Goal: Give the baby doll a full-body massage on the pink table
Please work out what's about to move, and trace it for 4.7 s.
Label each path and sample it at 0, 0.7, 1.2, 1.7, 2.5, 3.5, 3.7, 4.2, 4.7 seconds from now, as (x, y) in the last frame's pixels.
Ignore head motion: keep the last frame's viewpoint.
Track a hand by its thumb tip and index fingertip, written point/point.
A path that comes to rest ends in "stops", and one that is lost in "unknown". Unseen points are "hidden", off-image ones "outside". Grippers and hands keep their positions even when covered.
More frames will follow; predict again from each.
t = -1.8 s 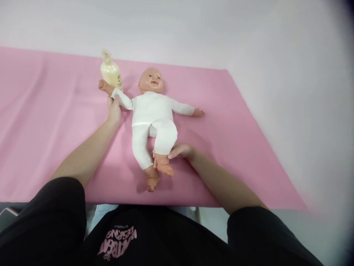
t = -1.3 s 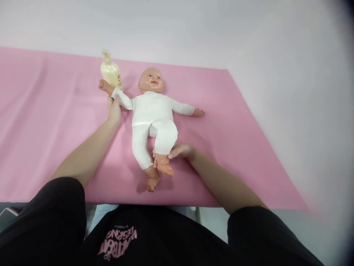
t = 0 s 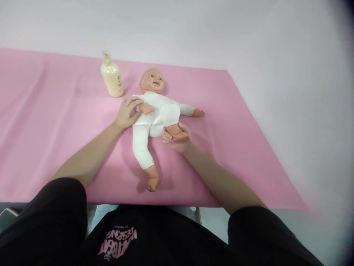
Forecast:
left hand: (145, 114)/(144, 104) (137, 106)/(132, 95) (117, 93)/(117, 94) (112, 91)/(115, 93) (133, 99)/(127, 93) (139, 105)/(133, 97) (129, 96)/(125, 94) (124, 94)/(121, 93) (145, 114)/(143, 103)
right hand: (176, 118)/(165, 130) (178, 135)/(161, 141) (169, 159)/(154, 158) (169, 162)/(154, 161) (175, 149)/(156, 151) (175, 134)/(161, 138) (170, 149)/(154, 151) (171, 150)/(154, 152) (175, 121)/(163, 129)

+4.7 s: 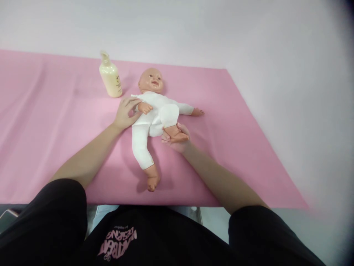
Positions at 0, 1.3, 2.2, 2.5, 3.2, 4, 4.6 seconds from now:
left hand: (145, 115)/(142, 104) (121, 95)/(119, 93) (137, 105)/(132, 97) (127, 96)/(124, 94) (137, 106)/(132, 98) (140, 108)/(134, 98) (122, 95)/(121, 93)
right hand: (175, 121)/(162, 129) (177, 159)/(156, 157) (175, 141)/(160, 146) (172, 159)/(155, 159) (180, 132)/(164, 138) (176, 126)/(162, 133) (166, 154)/(152, 155)

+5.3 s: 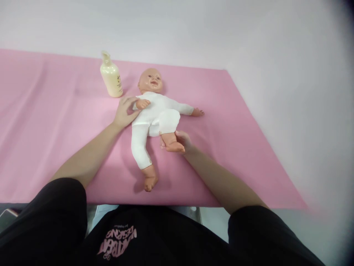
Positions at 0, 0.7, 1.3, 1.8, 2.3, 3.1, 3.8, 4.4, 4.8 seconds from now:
left hand: (141, 111)/(138, 99) (135, 104)/(131, 95) (138, 106)/(134, 97) (142, 112)/(140, 100) (144, 114)/(142, 103) (128, 97)/(124, 93) (112, 90)/(114, 94) (117, 92)/(117, 93) (142, 110)/(136, 99)
right hand: (173, 132)/(161, 136) (165, 153)/(152, 152) (171, 144)/(158, 149) (171, 132)/(162, 139) (172, 122)/(163, 127) unknown

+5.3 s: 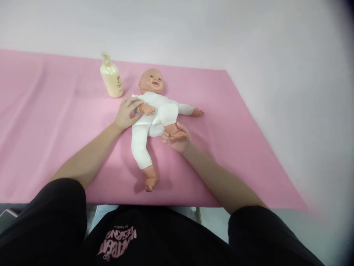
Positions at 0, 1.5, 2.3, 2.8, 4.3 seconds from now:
left hand: (145, 115)/(144, 104) (103, 93)/(106, 92) (120, 95)/(116, 85) (142, 113)/(142, 102) (142, 110)/(139, 99)
right hand: (174, 121)/(167, 127) (171, 163)/(151, 162) (173, 153)/(154, 154) (174, 130)/(161, 134) (168, 135)/(162, 145)

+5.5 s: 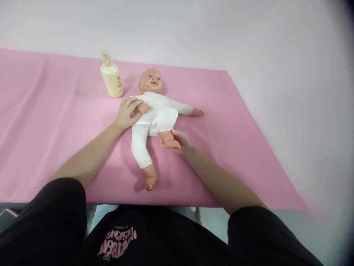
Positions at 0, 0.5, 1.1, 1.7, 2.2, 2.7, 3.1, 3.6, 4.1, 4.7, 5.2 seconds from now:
left hand: (144, 113)/(144, 103) (144, 114)/(145, 104) (121, 92)/(118, 86) (129, 99)/(128, 94) (145, 111)/(142, 104) (120, 95)/(117, 91) (123, 98)/(124, 95) (130, 109)/(136, 110) (143, 134)/(151, 139) (144, 170)/(162, 169) (133, 177)/(143, 185)
right hand: (167, 129)/(159, 136) (169, 124)/(162, 130) (169, 157)/(151, 156) (174, 141)/(159, 146) (169, 124)/(164, 129) (170, 150)/(155, 156) (168, 158)/(158, 166) (162, 155)/(160, 162) (167, 144)/(163, 145) (190, 107)/(185, 105) (192, 104)/(189, 103)

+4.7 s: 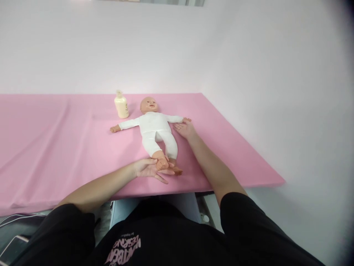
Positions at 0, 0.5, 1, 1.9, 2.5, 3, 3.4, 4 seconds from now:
left hand: (156, 161)/(168, 161) (148, 166)/(156, 175) (144, 166)/(150, 179) (151, 167)/(151, 173) (143, 165)/(148, 178) (147, 135)/(149, 152) (146, 165)/(152, 176) (129, 149)/(138, 159)
right hand: (182, 120)/(178, 119) (182, 117)/(180, 117) (178, 117)/(179, 116) (176, 118)/(180, 112) (173, 118)/(180, 109) (165, 126)/(166, 120) (172, 120)/(175, 115) (176, 118)/(179, 113)

